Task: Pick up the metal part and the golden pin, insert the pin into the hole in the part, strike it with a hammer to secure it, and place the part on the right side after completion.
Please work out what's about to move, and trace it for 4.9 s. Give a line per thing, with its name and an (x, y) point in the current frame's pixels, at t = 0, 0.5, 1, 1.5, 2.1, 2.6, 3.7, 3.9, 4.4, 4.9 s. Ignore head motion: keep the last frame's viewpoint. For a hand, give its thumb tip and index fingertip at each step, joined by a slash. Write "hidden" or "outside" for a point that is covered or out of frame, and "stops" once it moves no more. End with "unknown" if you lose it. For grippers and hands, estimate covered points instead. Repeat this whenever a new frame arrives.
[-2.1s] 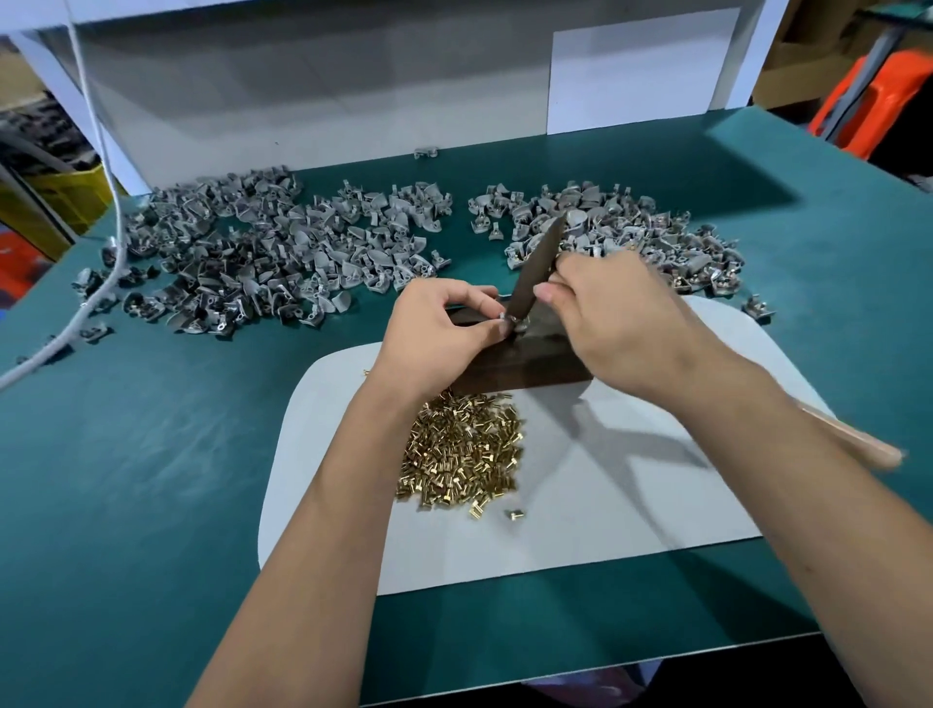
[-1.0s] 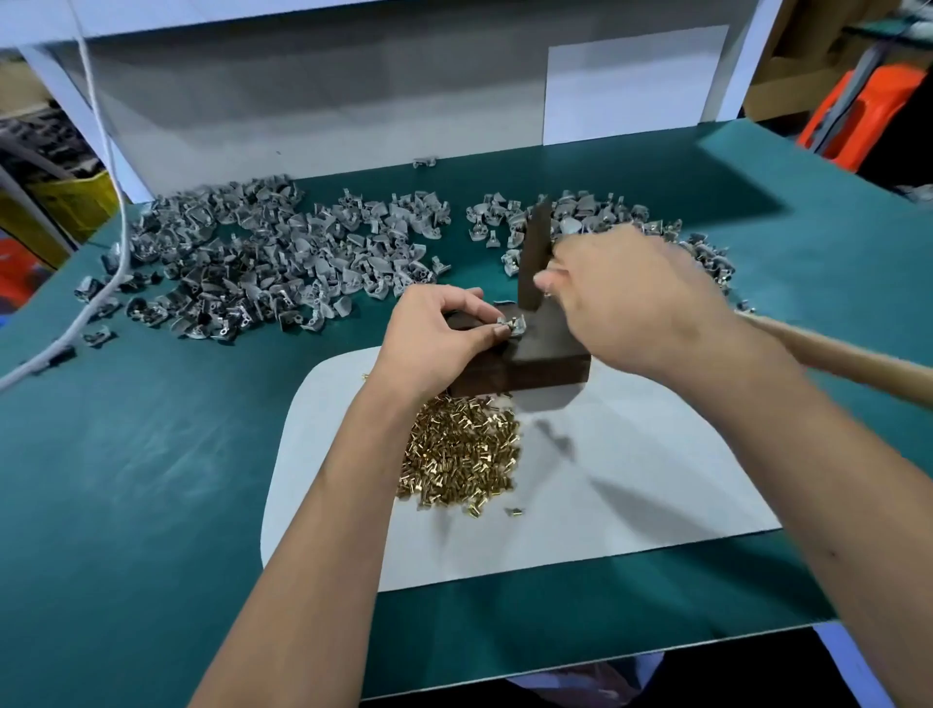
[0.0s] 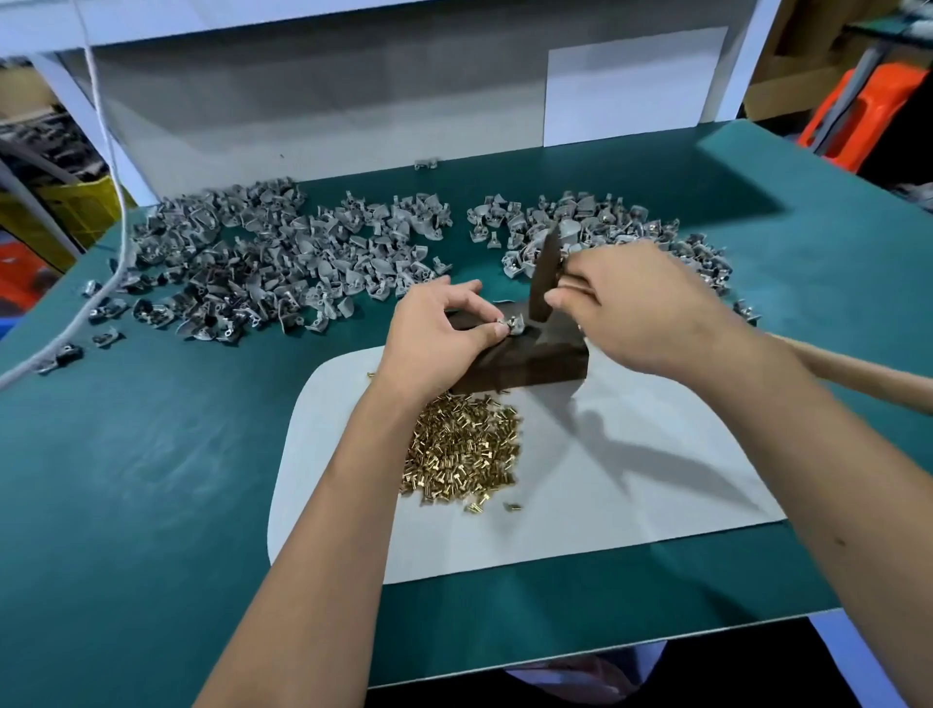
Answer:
hammer with wooden handle: (545, 274) (601, 363) (706, 368) stops
small grey metal part: (515, 324) (520, 321) (533, 291) hidden hidden hidden hidden hidden hidden hidden
small grey metal part: hidden hidden hidden hidden (401, 285) (372, 283) (493, 283) (503, 290) (503, 291) (505, 298)
left hand: (503, 330)/(505, 320) (503, 320)/(510, 321) (450, 278)/(455, 294) (407, 288)/(409, 304) (384, 274)/(397, 282) (371, 290)/(364, 287) (485, 299)/(491, 267) (494, 308)/(501, 273) (498, 309)/(502, 279) (504, 318)/(499, 290)
right hand: (550, 286)/(584, 306) (614, 362)/(632, 358) (525, 276)/(550, 287) (470, 269)/(476, 254) (416, 282)/(403, 279) (411, 405)/(405, 397) (528, 293)/(510, 285) (522, 293)/(516, 267) (519, 295)/(518, 271) (525, 310)/(523, 294)

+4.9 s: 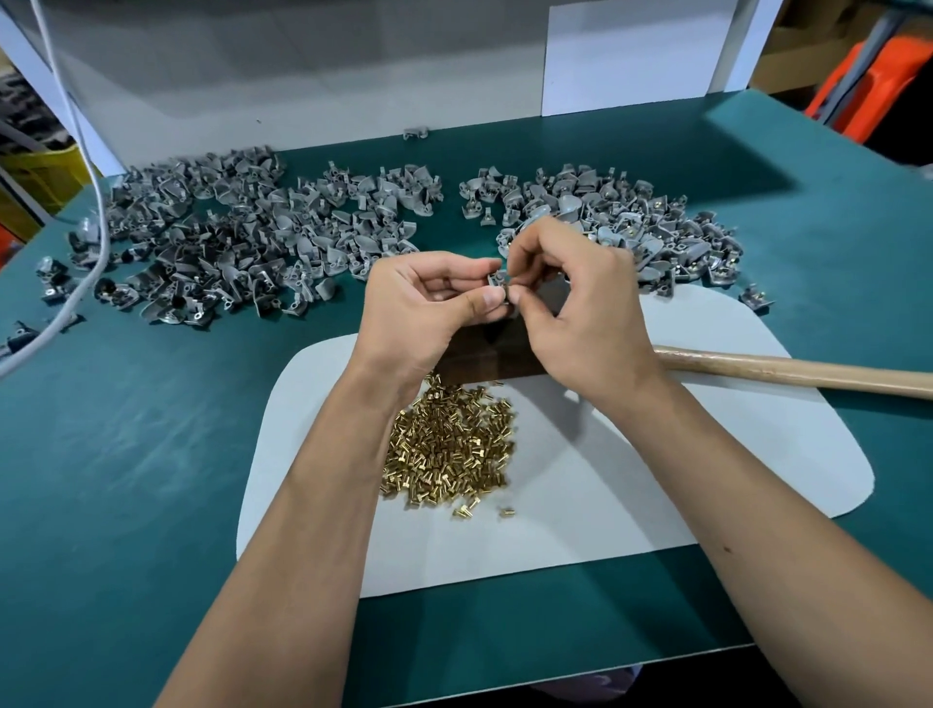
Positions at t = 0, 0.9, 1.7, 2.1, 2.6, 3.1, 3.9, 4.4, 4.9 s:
hammer with wooden handle: (729, 365) (729, 365) (729, 365) (729, 365) (729, 365) (622, 327) (543, 251) (536, 201) (510, 249)
small grey metal part: (500, 282) (512, 265) (511, 273) (511, 273) (501, 265) (508, 308) stops
golden pin: (507, 290) hidden hidden hidden (502, 266) (507, 303) (509, 304) (509, 304) hidden
left hand: (498, 303)/(493, 272) (501, 284)/(496, 254) (510, 296)/(502, 275) (515, 302)/(507, 276) (501, 288)/(489, 261) (499, 316)/(495, 302) (499, 320)/(494, 313) stops
right hand: (521, 294)/(520, 277) (532, 254)/(529, 255) (532, 269)/(529, 270) (531, 270)/(526, 270) (578, 271)/(588, 289) (636, 341)/(644, 342) (561, 254)/(585, 288) (546, 229)/(554, 250) (529, 251)/(549, 273)

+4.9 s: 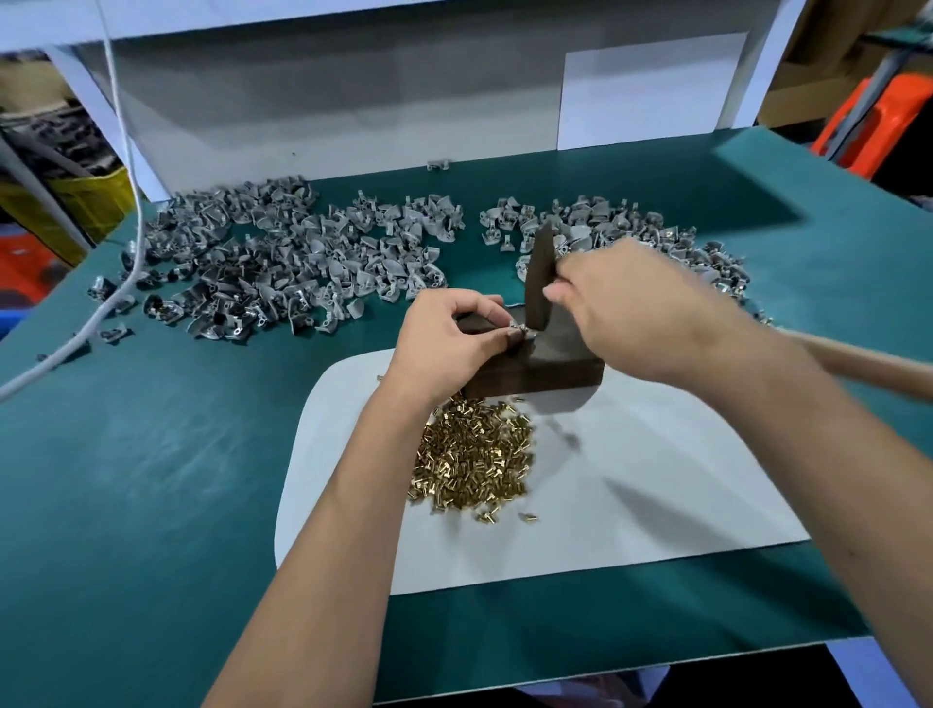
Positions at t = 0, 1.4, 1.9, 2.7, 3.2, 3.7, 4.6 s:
hammer with wooden handle: (539, 277) (623, 339) (731, 380) stops
small grey metal part: hidden hidden hidden hidden hidden (409, 285) (380, 281)
left hand: (515, 339)/(511, 329) (513, 331)/(521, 334) (514, 327)/(519, 332) (361, 290)/(369, 293) (369, 292)/(373, 291) (401, 282)/(405, 274) (387, 289)/(382, 276)
right hand: (549, 277)/(567, 297) (634, 353)/(659, 348) (520, 336)/(517, 321) (443, 286)/(426, 266) (422, 295)/(410, 271) (480, 307)/(498, 301) (433, 325)/(435, 324)

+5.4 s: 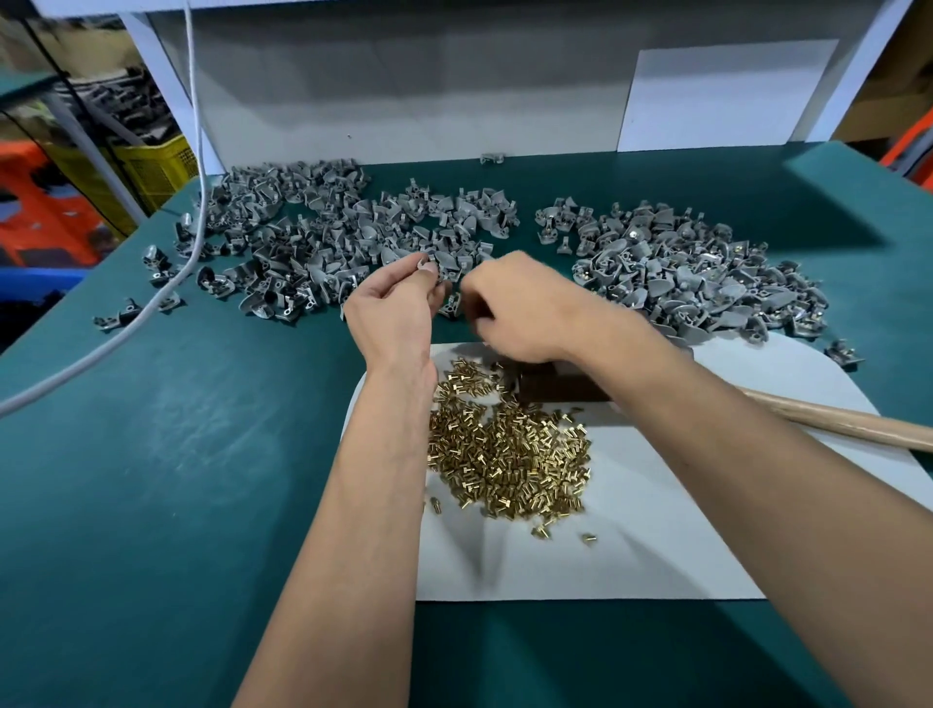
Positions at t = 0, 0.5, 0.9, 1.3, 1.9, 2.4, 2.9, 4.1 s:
small grey metal part: (430, 270) (558, 281) (587, 301) (598, 310) (599, 307) (593, 311) (591, 316) (582, 310)
golden pin: hidden (593, 293) (600, 302) (606, 309) hidden hidden hidden hidden
left hand: (438, 279)/(430, 264) (556, 296)/(555, 277) (578, 310)/(588, 291) (582, 319)/(591, 301) (591, 329)/(591, 293) (596, 338)/(602, 295) (597, 345)/(599, 307) (588, 343)/(584, 296)
right hand: (481, 319)/(475, 320) (606, 299)/(594, 285) (607, 303)/(638, 278) (607, 312)/(652, 283) (616, 307)/(641, 296) (610, 309)/(605, 301) (610, 317)/(603, 314) (602, 311)/(599, 310)

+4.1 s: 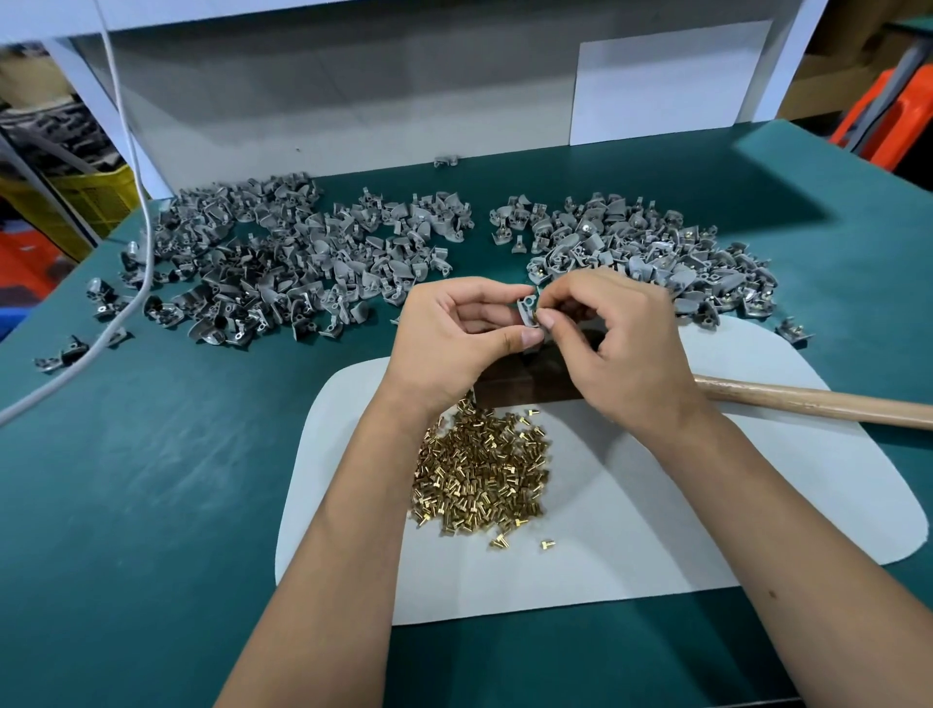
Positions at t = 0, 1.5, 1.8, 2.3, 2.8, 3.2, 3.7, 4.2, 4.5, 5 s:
hammer with wooden handle: (758, 394) (646, 381) (650, 327) (619, 216) (575, 286) (575, 290) (585, 225) (560, 295) (557, 291) (585, 285)
small grey metal part: (528, 311) (548, 341) (548, 340) (550, 340) (543, 344) (548, 342) (547, 337) stops
left hand: (537, 345)/(529, 296) (538, 346)/(534, 336) stops
right hand: (547, 311)/(544, 311) (657, 396)/(667, 384) (671, 333)/(673, 340) (612, 232)/(632, 272) (570, 301)/(593, 318) (568, 298)/(588, 310) (580, 242)/(591, 260) (562, 302)/(578, 320) (557, 301)/(580, 320) (579, 293)/(623, 320)

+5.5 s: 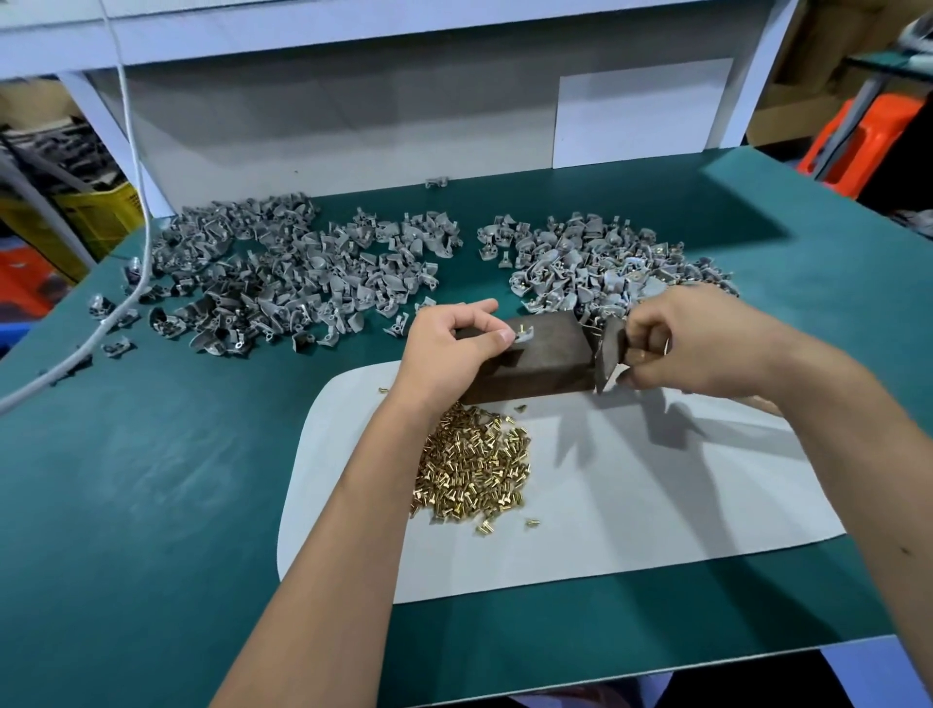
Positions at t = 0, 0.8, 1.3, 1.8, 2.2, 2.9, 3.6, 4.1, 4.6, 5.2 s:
hammer with wooden handle: (611, 355) (707, 390) stops
small grey metal part: (522, 334) (521, 312) hidden hidden hidden hidden hidden hidden hidden hidden
small grey metal part: hidden hidden hidden hidden (388, 348) (469, 302) (506, 314) (516, 319) (510, 307) (528, 298)
golden pin: hidden hidden hidden hidden hidden (490, 324) (514, 321) (522, 324) (515, 313) hidden
left hand: (512, 339)/(520, 340) (494, 311)/(501, 325) (411, 339)/(410, 317) (386, 328)/(398, 314) (394, 356)/(400, 340) (459, 312)/(465, 288) (503, 338)/(502, 303) (517, 344)/(510, 312) (502, 323)/(504, 300) (521, 327)/(512, 300)
right hand: (628, 381)/(645, 364) (515, 319)/(527, 323) (577, 275)/(612, 298) (427, 434)/(442, 419) (388, 522)/(390, 513) (501, 328)/(495, 317) (520, 317)/(528, 297) (533, 326)/(534, 311) (529, 309)/(523, 297) (543, 291)/(539, 285)

